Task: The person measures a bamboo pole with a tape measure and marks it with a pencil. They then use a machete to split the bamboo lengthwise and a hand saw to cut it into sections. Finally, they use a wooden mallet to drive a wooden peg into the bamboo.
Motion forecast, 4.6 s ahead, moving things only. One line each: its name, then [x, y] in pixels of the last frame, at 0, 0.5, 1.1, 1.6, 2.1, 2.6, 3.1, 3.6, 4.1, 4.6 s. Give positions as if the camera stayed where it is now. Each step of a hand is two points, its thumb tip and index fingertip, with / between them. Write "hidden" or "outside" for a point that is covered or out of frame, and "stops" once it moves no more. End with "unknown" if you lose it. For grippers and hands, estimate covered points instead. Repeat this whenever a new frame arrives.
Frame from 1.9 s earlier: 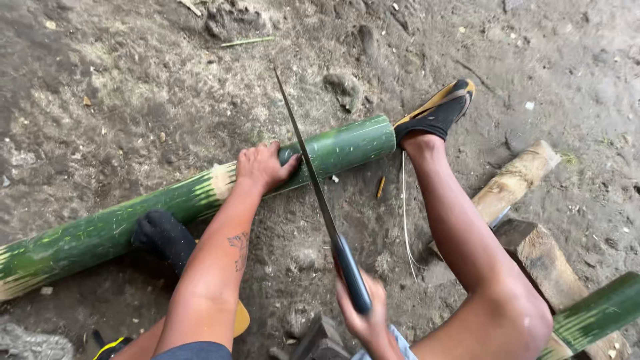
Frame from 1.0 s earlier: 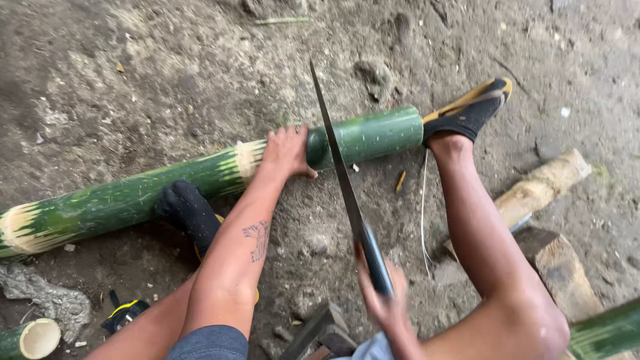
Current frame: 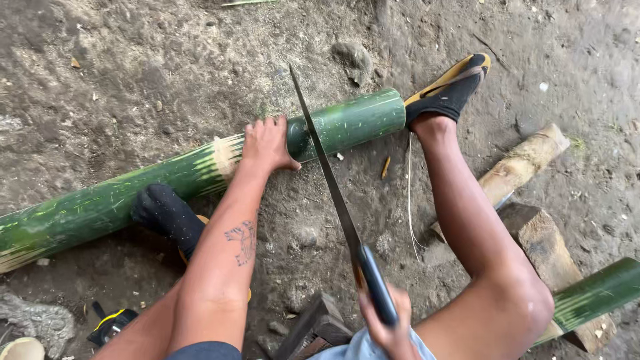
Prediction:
hand saw: [340, 208] [348, 229] [320, 133] [324, 158] [393, 88] [614, 41] [507, 115] stops
long green bamboo pole: [195, 171] [198, 172] [202, 165] [198, 167] [203, 163] [175, 138] stops
wooden club mallet: [515, 170] [515, 170] [515, 170] [515, 170] [515, 170] [515, 170] [515, 170] [515, 170] [533, 193] outside
wooden-handled chisel: hidden hidden hidden hidden hidden [475, 200] [475, 200] [475, 226] [439, 122] [311, 40]
left hand: [300, 172]/[278, 119] [300, 168]/[279, 119] [303, 168]/[283, 113] [300, 169]/[280, 116] [351, 129]/[340, 106] [473, 129]/[480, 121] [482, 185]/[491, 180] [516, 221]/[550, 218] [474, 140]/[493, 120] [353, 52]/[333, 34]
right hand: [358, 289]/[359, 266] [363, 290]/[366, 270] [330, 209]/[332, 201] [336, 235]/[338, 224] [405, 184]/[408, 187] [526, 149]/[550, 126] [483, 193]/[498, 192] [479, 228]/[490, 236] [449, 203]/[472, 216] [623, 198]/[615, 180]

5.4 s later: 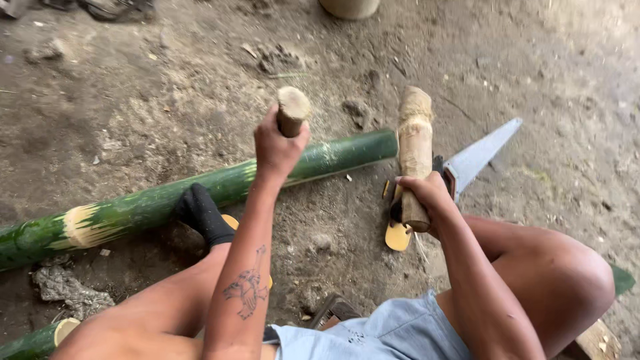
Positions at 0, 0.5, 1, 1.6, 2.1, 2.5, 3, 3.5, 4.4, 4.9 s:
wooden club mallet: [415, 155] [406, 176] [413, 158] [323, 175] [325, 173] [331, 170] [348, 124] [348, 120] [389, 109] [396, 98]
wooden-handled chisel: [289, 122] [302, 143] [277, 131] [252, 137] [280, 113] [257, 160] [245, 156] [280, 166] [353, 155] [348, 149]
left hand: [305, 126]/[296, 115] [327, 137]/[317, 124] [305, 122]/[289, 113] [264, 129]/[256, 124] [285, 107]/[278, 102] [270, 146]/[260, 135] [263, 135]/[254, 128] [294, 152]/[284, 139] [370, 127]/[360, 128] [358, 121]/[353, 124]
right hand: [397, 179]/[405, 181] [401, 216]/[423, 194] [401, 197]/[422, 181] [328, 217]/[351, 190] [333, 222]/[352, 199] [338, 228]/[358, 197] [345, 220]/[360, 191] [355, 214]/[373, 190] [391, 199]/[410, 180] [397, 196]/[421, 173]

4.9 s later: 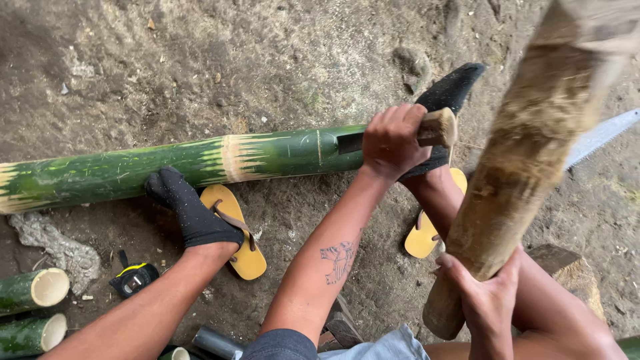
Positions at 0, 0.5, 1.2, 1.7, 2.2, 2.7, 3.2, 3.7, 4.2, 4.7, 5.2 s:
wooden club mallet: [520, 160] outside [487, 186] [464, 176] [454, 174] [413, 182] [453, 153] stops
wooden-handled chisel: [400, 135] [399, 132] [399, 135] [396, 133] [384, 126] [213, 134] [372, 129] [372, 128] [371, 123] [369, 125] [371, 110]
left hand: [427, 120]/[419, 122] [424, 124]/[416, 123] [420, 123]/[415, 126] [419, 125]/[414, 125] [407, 119]/[404, 115] [229, 115]/[218, 113] [392, 112]/[391, 117] [396, 108]/[389, 118] [389, 108]/[386, 108] [392, 102]/[387, 108] [390, 86]/[384, 90]
right hand: [445, 256]/[492, 229] [627, 299]/outside [517, 239]/[550, 217] [439, 238]/[484, 212] [410, 235]/[455, 202] [384, 247]/[418, 211] [402, 241]/[433, 213] [397, 241]/[435, 210] [398, 244]/[440, 210] stops

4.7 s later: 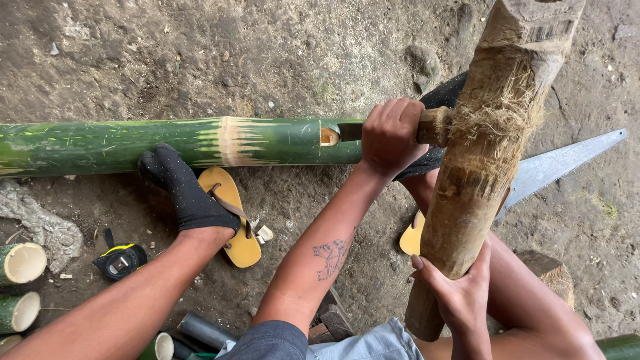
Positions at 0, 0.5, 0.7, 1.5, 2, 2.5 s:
wooden club mallet: [485, 165] [487, 164] [493, 158] outside outside [603, 161]
wooden-handled chisel: [395, 129] [397, 114] [392, 120] [392, 124] [390, 112] [378, 114]
left hand: [423, 107]/[417, 114] [420, 89]/[415, 93] [417, 108]/[410, 110] [415, 108]/[408, 107] [409, 102]/[403, 99] [398, 105]/[392, 106]
right hand: [417, 259]/[459, 223] [420, 259]/[464, 223] [421, 254]/[473, 218] [502, 269]/[558, 248] [482, 255]/[536, 233] [451, 239]/[526, 218]

